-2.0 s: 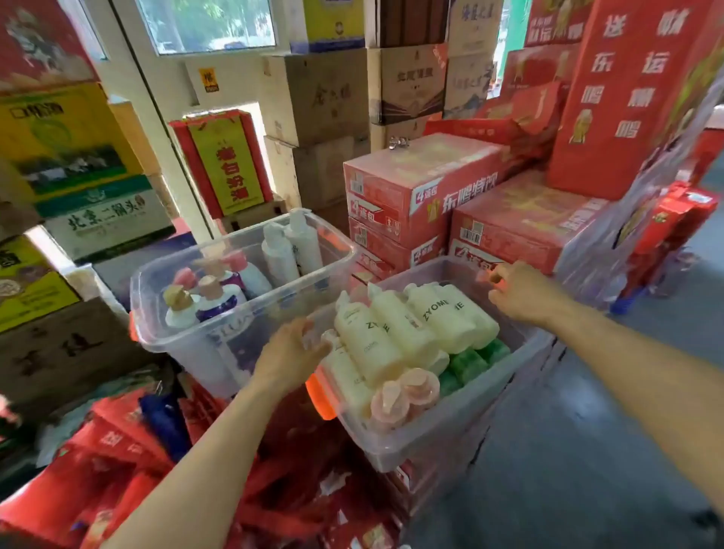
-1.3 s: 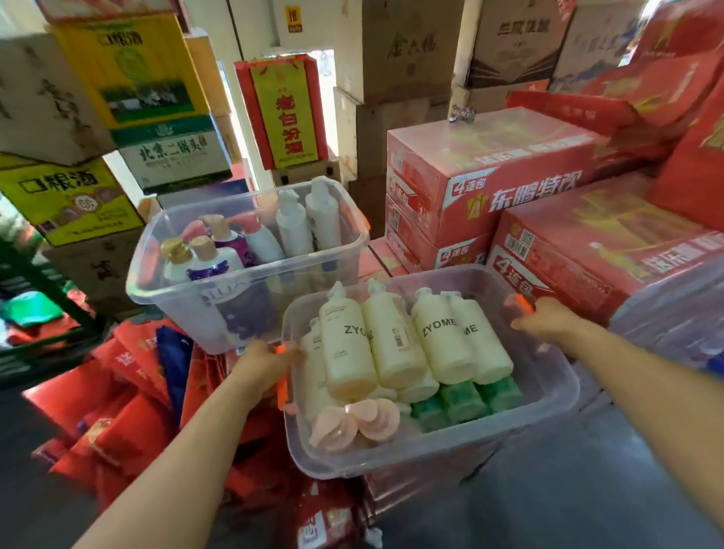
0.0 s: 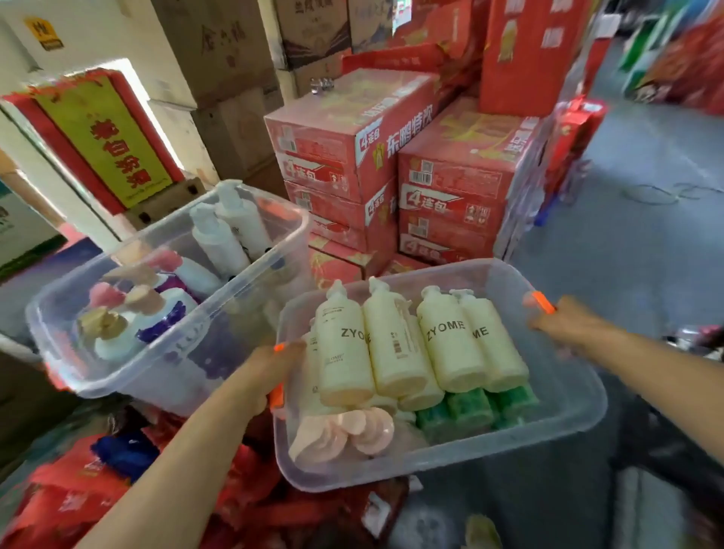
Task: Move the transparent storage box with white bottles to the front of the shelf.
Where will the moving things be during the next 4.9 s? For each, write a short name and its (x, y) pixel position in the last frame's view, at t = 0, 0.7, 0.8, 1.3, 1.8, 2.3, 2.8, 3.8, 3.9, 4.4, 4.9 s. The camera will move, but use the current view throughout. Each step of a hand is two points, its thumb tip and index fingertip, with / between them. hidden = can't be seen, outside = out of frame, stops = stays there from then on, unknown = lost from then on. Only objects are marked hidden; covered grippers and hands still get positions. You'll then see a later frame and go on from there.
clear storage box with white ZYOME bottles: (430, 374) outside outside outside outside hidden hidden hidden hidden hidden hidden
white ZYOME pump bottle: (343, 349) (403, 505) outside outside outside hidden hidden hidden hidden hidden hidden
white ZYOME pump bottle: (395, 342) (472, 545) outside outside outside hidden hidden hidden hidden hidden hidden
left hand: (303, 342)/(294, 359) (358, 469)/(336, 459) (367, 519)/(343, 497) outside outside unknown
right hand: (534, 328)/(546, 326) outside outside unknown

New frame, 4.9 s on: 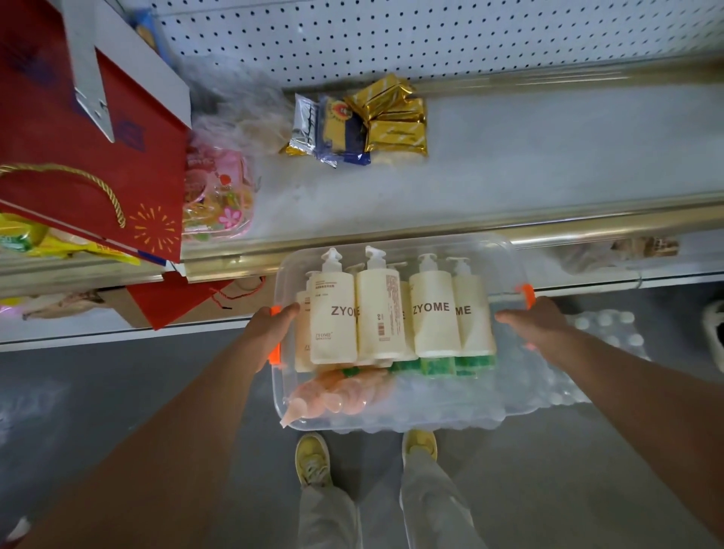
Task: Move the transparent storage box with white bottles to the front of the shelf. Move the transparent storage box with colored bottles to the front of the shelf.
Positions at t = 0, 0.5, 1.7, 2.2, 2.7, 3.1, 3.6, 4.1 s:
left hand: (297, 302)/(286, 315) (276, 314)/(269, 311) unknown
right hand: (495, 315)/(517, 301) (486, 303)/(501, 282) unknown

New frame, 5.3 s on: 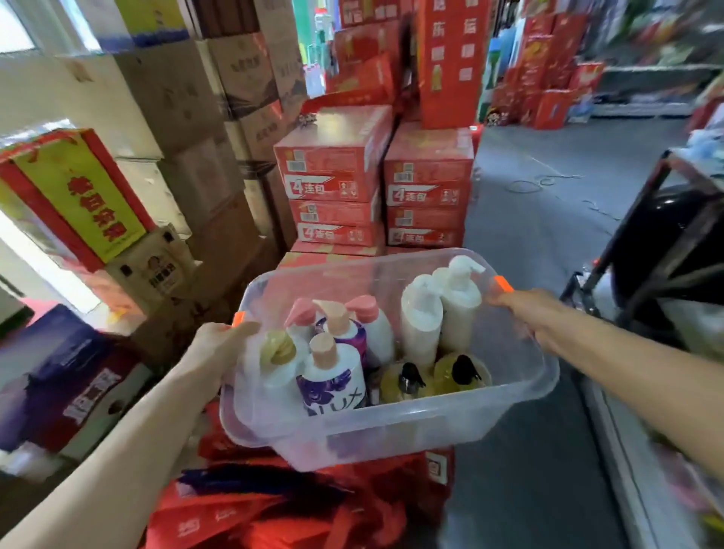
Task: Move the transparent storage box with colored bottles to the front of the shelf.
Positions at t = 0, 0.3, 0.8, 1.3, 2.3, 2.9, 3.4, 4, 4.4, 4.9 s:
clear storage box with colored bottles: (387, 357) (495, 423) outside outside hidden hidden hidden hidden hidden hidden
left hand: (260, 325)/(253, 349) (362, 360)/(351, 379) (530, 502)/(520, 513) outside unknown
right hand: (481, 292)/(504, 303) (647, 394)/(663, 410) outside unknown

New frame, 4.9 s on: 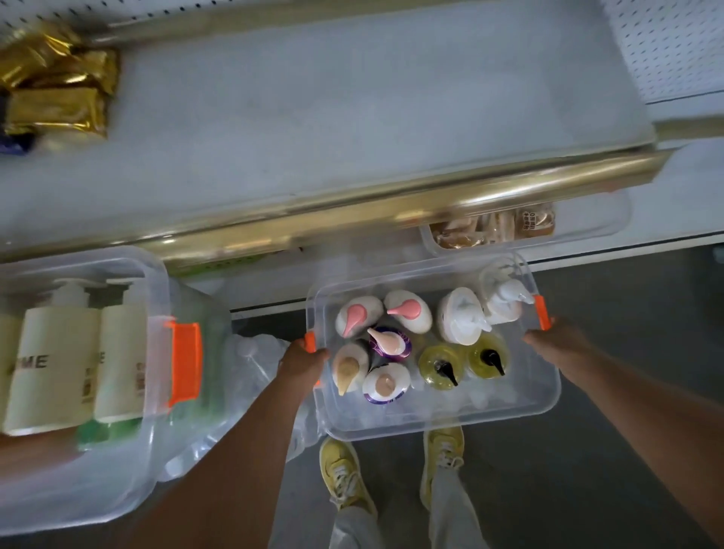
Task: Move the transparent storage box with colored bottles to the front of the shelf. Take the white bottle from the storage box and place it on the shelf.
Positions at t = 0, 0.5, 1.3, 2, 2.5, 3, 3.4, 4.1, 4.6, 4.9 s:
left hand: (327, 348)/(321, 353) (282, 358)/(282, 343) unknown
right hand: (529, 336)/(536, 340) (477, 358)/(479, 334) unknown

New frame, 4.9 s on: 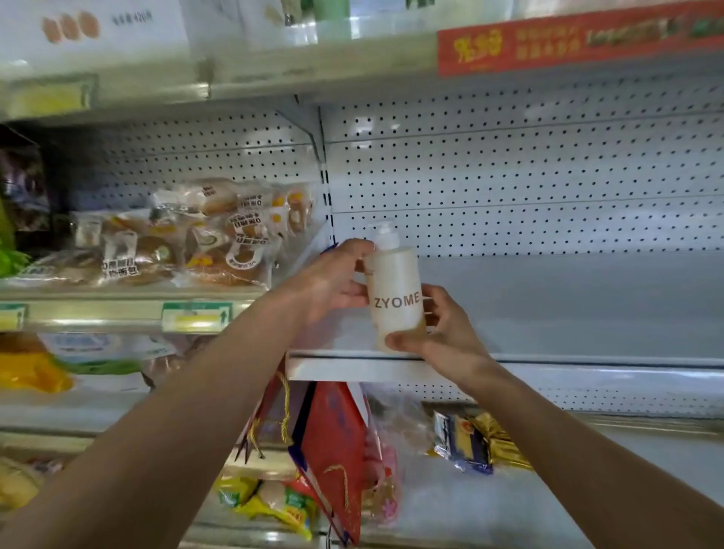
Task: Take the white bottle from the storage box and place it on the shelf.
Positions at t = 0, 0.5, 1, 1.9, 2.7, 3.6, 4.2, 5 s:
white ZYOME pump bottle: (396, 297) (379, 284) (366, 265) (361, 257) (357, 242) stops
white ZYOME pump bottle: outside outside outside outside outside outside outside (504, 537)
left hand: (374, 247)/(380, 254) (357, 292)/(362, 268) (356, 278)/(349, 261) (348, 281)/(347, 252) (428, 385)/(439, 364) outside outside (505, 498)/(485, 468)
right hand: (386, 341)/(409, 291) (371, 321)/(387, 279) (356, 297)/(376, 267) (361, 286)/(372, 255) (494, 388)/(477, 375) outside outside outside

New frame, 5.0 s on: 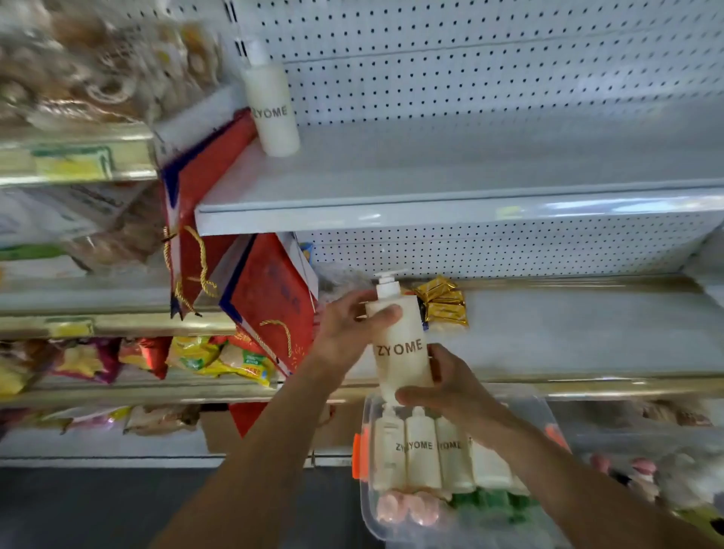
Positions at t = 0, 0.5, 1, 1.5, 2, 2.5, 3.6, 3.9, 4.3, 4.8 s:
white ZYOME pump bottle: (399, 345) (347, 259) (264, 135) (256, 127) (246, 118) (247, 119) (256, 126) (256, 126) hidden hidden
left hand: (397, 313)/(387, 296) (350, 219)/(336, 198) (271, 99)/(263, 77) (256, 98)/(250, 88) (246, 91)/(237, 83) (244, 90)/(235, 83) (389, 323)/(386, 317) (429, 394)/(425, 388) (457, 437)/(455, 437) (471, 423)/(476, 439)
right hand: (395, 403)/(406, 358) (342, 314)/(359, 271) (271, 199)/(295, 159) (260, 180)/(284, 145) (249, 164)/(271, 134) (246, 162)/(270, 134) (422, 323)/(416, 312) (458, 397)/(456, 384) (490, 453)/(499, 432) (467, 463)/(505, 449)

